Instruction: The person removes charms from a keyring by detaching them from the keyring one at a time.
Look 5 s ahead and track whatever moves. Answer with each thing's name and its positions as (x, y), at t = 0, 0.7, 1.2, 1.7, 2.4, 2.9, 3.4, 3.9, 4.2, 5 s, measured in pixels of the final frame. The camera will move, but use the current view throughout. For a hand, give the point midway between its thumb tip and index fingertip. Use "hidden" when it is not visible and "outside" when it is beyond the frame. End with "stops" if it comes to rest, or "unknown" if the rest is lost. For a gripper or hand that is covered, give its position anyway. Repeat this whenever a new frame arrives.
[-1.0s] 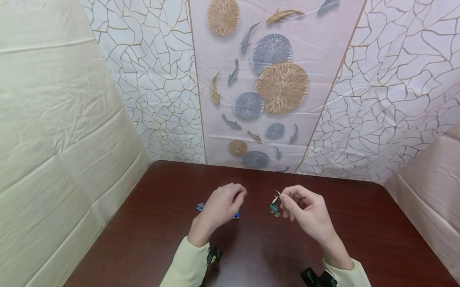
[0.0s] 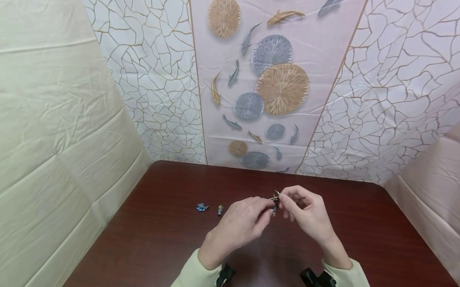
metal keyring with key: (276, 196) (276, 197) (275, 198) (276, 198) (276, 212) (272, 210) (274, 208) (275, 206) (273, 206) (277, 211)
right hand: (286, 197) (284, 199) (283, 199) (285, 198) (279, 199) (276, 205) (282, 203) (284, 202) (282, 201) (284, 206)

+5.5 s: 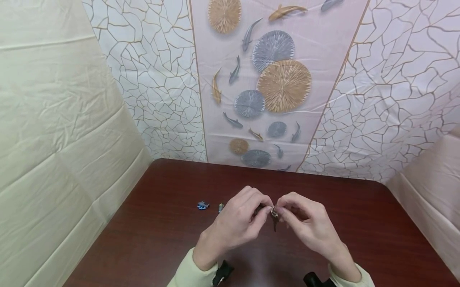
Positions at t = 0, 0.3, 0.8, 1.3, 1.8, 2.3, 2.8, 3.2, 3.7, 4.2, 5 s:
metal keyring with key: (275, 214) (273, 215) (272, 212) (273, 207) (273, 209) (275, 208) (272, 209) (274, 205) (274, 204) (274, 210) (274, 210)

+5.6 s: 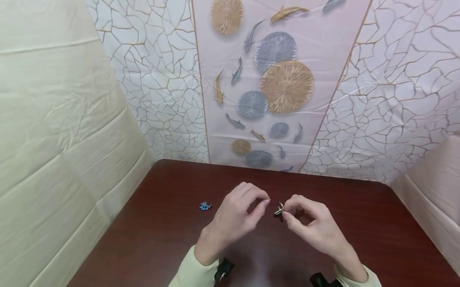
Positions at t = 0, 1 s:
metal keyring with key: (280, 210) (311, 221)
right hand: (288, 214) (318, 214)

